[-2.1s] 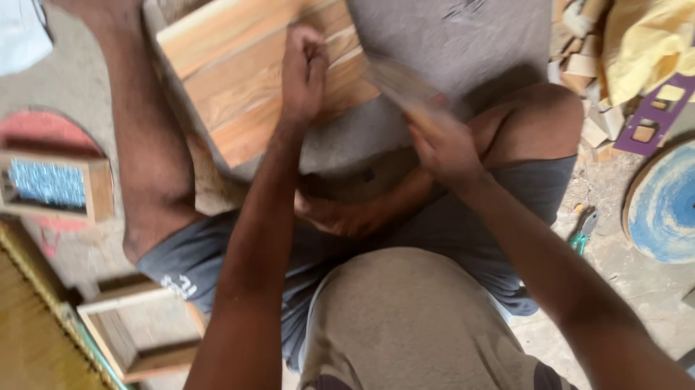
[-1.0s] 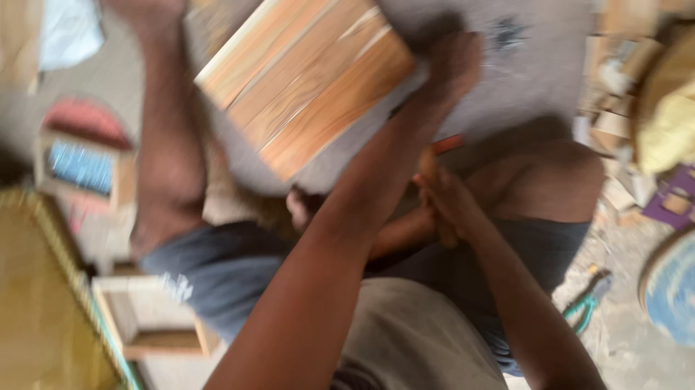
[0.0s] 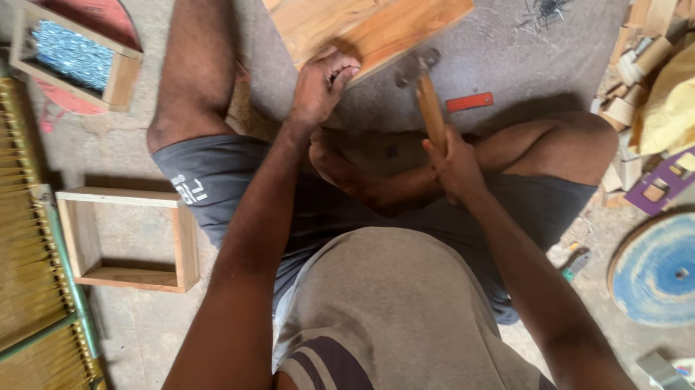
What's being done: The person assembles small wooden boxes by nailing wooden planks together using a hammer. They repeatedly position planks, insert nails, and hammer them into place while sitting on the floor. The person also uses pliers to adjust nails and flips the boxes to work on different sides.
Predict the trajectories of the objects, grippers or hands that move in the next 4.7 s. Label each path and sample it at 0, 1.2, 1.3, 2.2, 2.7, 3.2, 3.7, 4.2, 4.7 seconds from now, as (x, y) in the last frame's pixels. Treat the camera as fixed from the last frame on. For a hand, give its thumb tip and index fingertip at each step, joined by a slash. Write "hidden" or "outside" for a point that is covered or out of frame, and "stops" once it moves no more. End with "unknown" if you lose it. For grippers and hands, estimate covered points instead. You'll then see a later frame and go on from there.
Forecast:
wooden plank box: (358, 16) (354, 24) (366, 17) outside outside outside (345, 25) stops
wooden-handled hammer: (431, 112) (415, 99) (417, 103) (409, 129) (433, 36) (412, 124) (429, 176) (429, 176) (404, 166)
left hand: (356, 70)/(355, 66) (326, 98)/(317, 37) (330, 95)/(315, 36) (330, 67)/outside (330, 39)/outside outside (270, 87)/(256, 62) (280, 93)/(270, 94) (490, 38)/(486, 9)
right hand: (425, 142)/(435, 141) (409, 121)/(423, 104) (415, 121)/(428, 109) (402, 144)/(407, 147) (460, 93)/(467, 74) (410, 135)/(416, 132) outside (431, 46)/(434, 73) (421, 134)/(434, 120)

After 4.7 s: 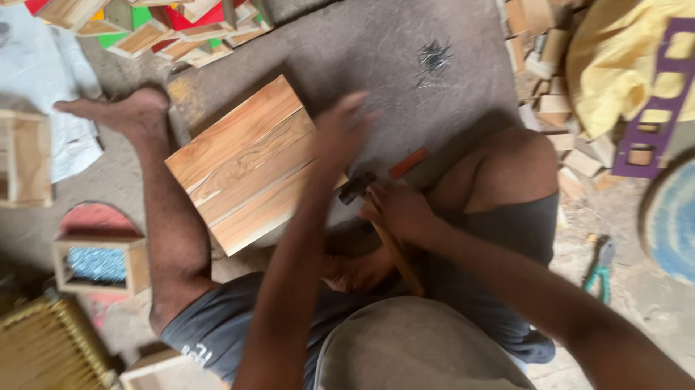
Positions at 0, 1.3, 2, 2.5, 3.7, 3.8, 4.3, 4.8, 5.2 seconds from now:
wooden-handled hammer: (382, 227) (384, 213) (397, 182) (393, 193) (397, 160) (390, 144) (389, 113) (361, 108) (415, 194)
left hand: (375, 118)/(362, 99) (396, 89)/(394, 77) (263, 97)/(267, 93) (366, 40)/(358, 36) (283, 103)/(282, 99) (286, 103)/(285, 100) (288, 107)/(285, 117) (281, 101)/(272, 91) (369, 95)/(363, 91)
right hand: (362, 211)/(373, 191) (374, 189)/(368, 170) (378, 174)/(383, 150) (374, 174)/(384, 154) (380, 184)/(387, 183) (373, 173)/(381, 170) (349, 139)/(356, 128) (356, 137)/(357, 120) (410, 203)/(411, 205)

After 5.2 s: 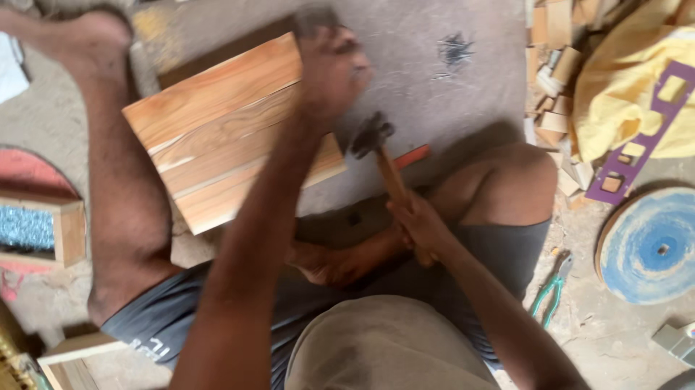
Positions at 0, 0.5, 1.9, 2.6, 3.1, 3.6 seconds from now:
wooden plank box: (233, 132) (233, 132) (229, 134) (233, 137) (246, 122) (246, 122)
wooden-handled hammer: (393, 182) (394, 191) (352, 116) (366, 91) (401, 189) (407, 187)
left hand: (366, 75)/(360, 69) (423, 80)/(423, 80) (297, 88)/(294, 84) (295, 97)/(295, 76) (439, 81)/(432, 68) (414, 77)/(421, 65)
right hand: (394, 198)/(393, 198) (380, 187)/(380, 176) (365, 149)/(373, 132) (367, 125)/(378, 115) (393, 200)/(399, 205) (381, 135)/(383, 128)

